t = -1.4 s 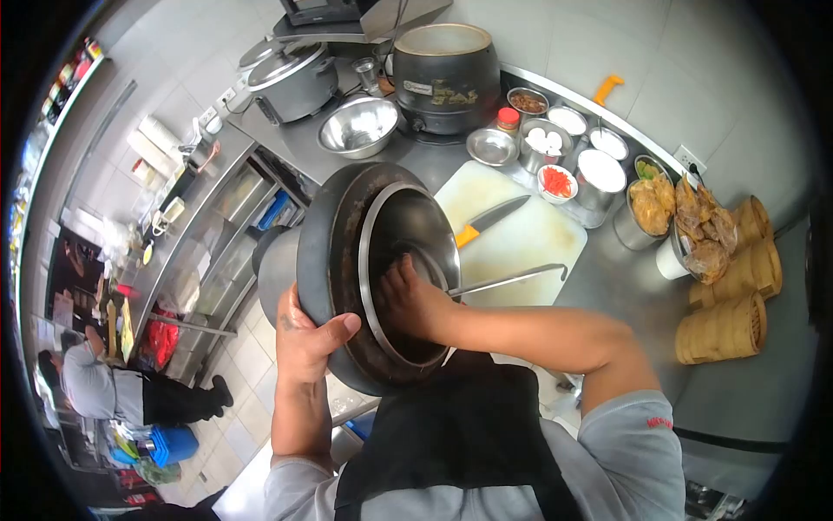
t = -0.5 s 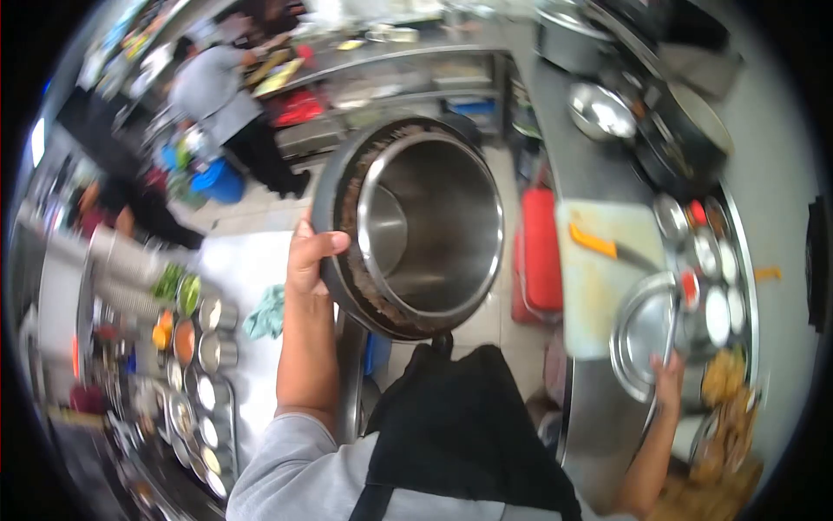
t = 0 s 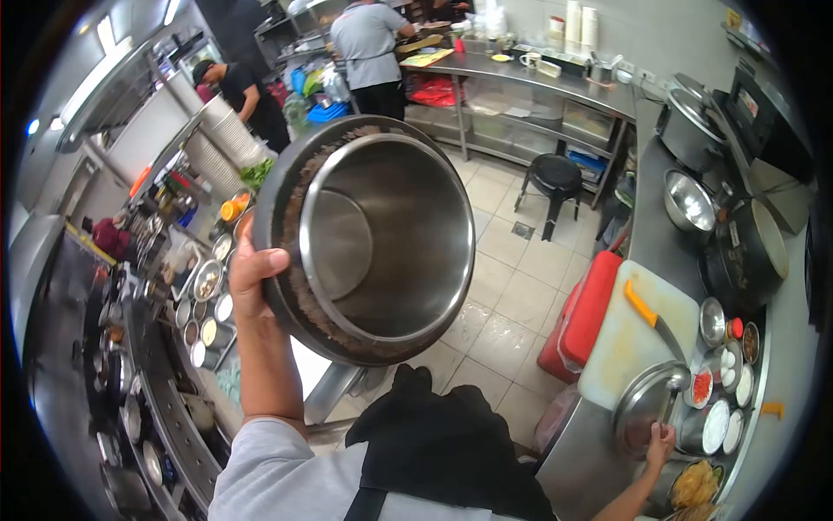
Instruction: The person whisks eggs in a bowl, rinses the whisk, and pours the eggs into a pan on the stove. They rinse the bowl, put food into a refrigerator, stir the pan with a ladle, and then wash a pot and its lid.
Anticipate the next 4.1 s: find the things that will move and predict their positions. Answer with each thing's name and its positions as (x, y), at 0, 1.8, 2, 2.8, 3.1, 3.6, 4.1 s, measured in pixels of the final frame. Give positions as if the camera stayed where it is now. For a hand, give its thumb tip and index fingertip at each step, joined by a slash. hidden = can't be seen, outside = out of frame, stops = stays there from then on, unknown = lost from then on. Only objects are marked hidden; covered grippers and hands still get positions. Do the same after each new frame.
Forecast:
steel inner pot with black collar: (368, 241) (169, 445) (188, 454) outside outside outside outside
left hand: (281, 250)/(289, 192) (138, 468)/(126, 452) (150, 465)/(145, 459) outside (190, 512)/(191, 513) (158, 517)/(160, 520) outside
right hand: (654, 424)/(659, 425) (517, 382)/(534, 370) (424, 377)/(425, 367) (232, 496)/(247, 496) (215, 515)/outside (165, 511)/(174, 520) (159, 507)/(163, 504)

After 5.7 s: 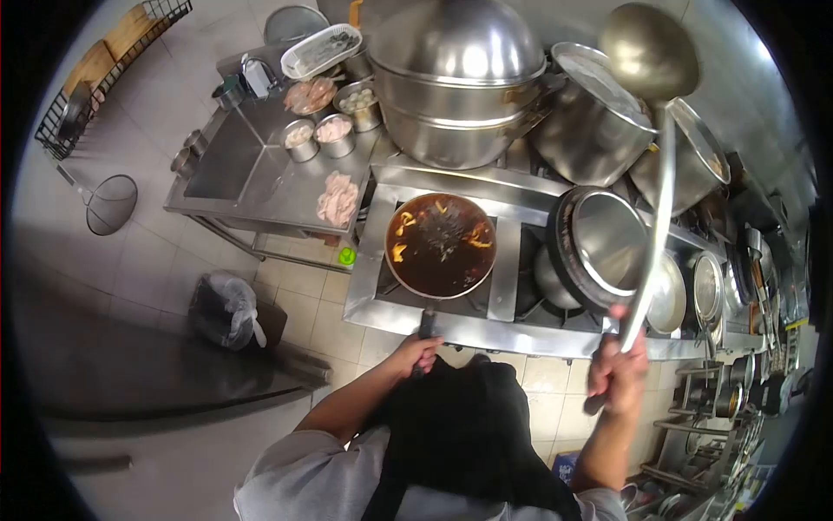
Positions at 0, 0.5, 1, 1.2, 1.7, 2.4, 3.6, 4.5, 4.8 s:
frying pan with black handle: (440, 246) (443, 247) (445, 246) (446, 245) (444, 245) (446, 245) (439, 262) (505, 211) (561, 187)
large long-handled wok ladle: (664, 195) (458, 262) (448, 290) (453, 292) (485, 267) (456, 300) (452, 326) (571, 322) (647, 293)
left hand: (440, 334)/(432, 343) (423, 342)/(414, 343) (421, 342)/(412, 339) (422, 341)/(414, 341) (422, 325)/(417, 336) (426, 340)/(419, 337) (402, 365)/(397, 358) (472, 361)/(467, 349) (557, 331)/(552, 320)
right hand: (612, 338)/(615, 303) (487, 347)/(496, 328) (505, 367)/(504, 343) (499, 380)/(507, 357) (498, 359)/(512, 339) (462, 374)/(473, 361) (462, 411)/(459, 397) (582, 435)/(571, 412) (659, 397)/(645, 377)

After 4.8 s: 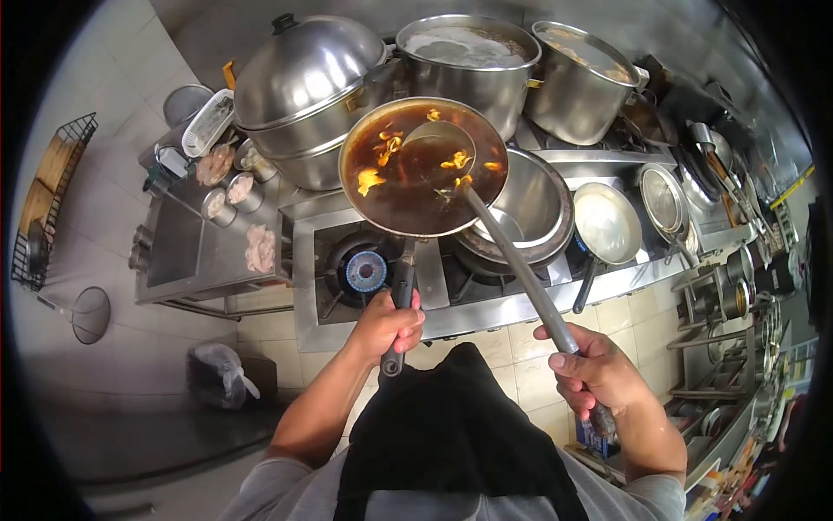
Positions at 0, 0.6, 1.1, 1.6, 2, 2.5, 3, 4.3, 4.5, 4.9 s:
frying pan with black handle: (423, 167) (481, 137) (479, 130) (473, 129) (469, 126) (474, 116) (515, 113) (501, 102) stops
large long-handled wok ladle: (502, 245) (564, 202) (572, 198) (573, 196) (574, 198) (570, 205) (548, 234) (557, 220) (573, 224) (555, 188)
left hand: (421, 313)/(413, 304) (476, 271)/(467, 263) (474, 264)/(466, 256) (465, 266)/(457, 259) (456, 267)/(448, 261) (439, 258)/(432, 253) (414, 240)/(409, 234) (426, 248)/(422, 242) (423, 251)/(419, 244) (434, 252)/(429, 246)
right hand: (554, 358)/(539, 336) (609, 302)/(597, 285) (617, 297)/(605, 283) (615, 304)/(604, 289) (610, 312)/(603, 295) (601, 327)/(598, 302) (551, 360)/(566, 330) (602, 323)/(607, 292) (617, 332)/(621, 300) (576, 300)/(591, 265)

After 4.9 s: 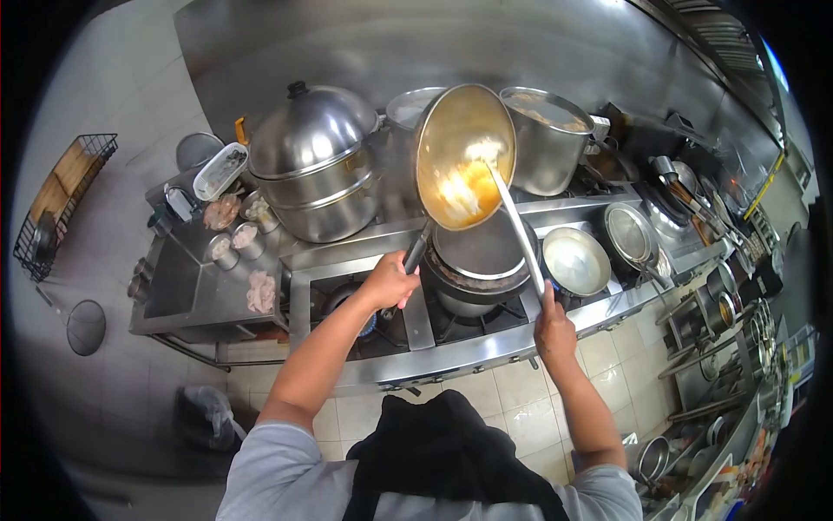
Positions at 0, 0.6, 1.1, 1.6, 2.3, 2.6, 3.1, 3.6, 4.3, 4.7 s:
frying pan with black handle: (465, 156) (477, 163) (466, 160) (466, 156) (460, 152) (478, 166) (484, 170) (482, 173) (429, 154) (320, 114)
large long-handled wok ladle: (514, 221) (523, 208) (523, 231) (536, 254) (530, 251) (534, 205) (541, 241) (533, 259) (447, 271) (350, 213)
left hand: (419, 274)/(414, 271) (418, 276)/(417, 271) (414, 271)/(412, 266) (412, 267)/(410, 262) (409, 265)/(406, 259) (421, 273)/(418, 269) (428, 282)/(423, 277) (432, 287)/(425, 281) (429, 273)/(422, 279) (322, 300)/(322, 293)
right hand: (544, 313)/(552, 280) (540, 318)/(552, 285) (549, 334)/(556, 305) (590, 334)/(587, 304) (587, 335)/(582, 302) (565, 312)/(572, 278) (593, 326)/(592, 294) (596, 332)/(589, 302) (456, 359)/(459, 335) (404, 369)/(406, 327)

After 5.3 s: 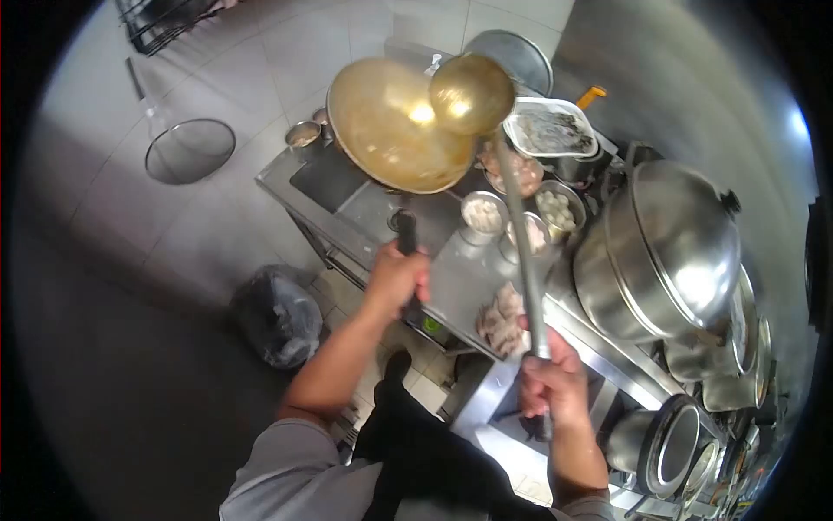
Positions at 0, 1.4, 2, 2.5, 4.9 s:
frying pan with black handle: (401, 125) (402, 204) (408, 201) (408, 201) hidden
large long-handled wok ladle: (515, 215) (411, 196) (402, 199) hidden hidden
left hand: (429, 257)/(425, 255) (348, 211)/(345, 210) (417, 156)/(414, 152) (381, 212)/(373, 190) unknown
right hand: (527, 361)/(520, 321) (410, 216)/(411, 222) (410, 244)/(414, 231) (495, 391)/(503, 386) unknown

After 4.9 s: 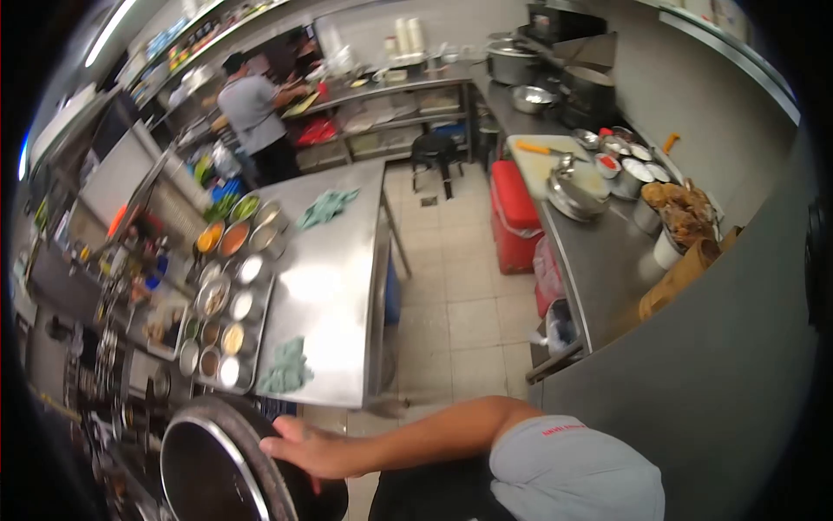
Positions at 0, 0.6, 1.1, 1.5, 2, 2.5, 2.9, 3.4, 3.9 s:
steel inner pot with black collar: hidden (409, 131) (527, 59) (575, 33) (591, 47) (595, 57) (596, 74) (591, 78) (589, 74)
steel ladle with hooked handle: (565, 169) (565, 169) (565, 169) (565, 169) (565, 169) (565, 169) (572, 171) (581, 172) (590, 174)

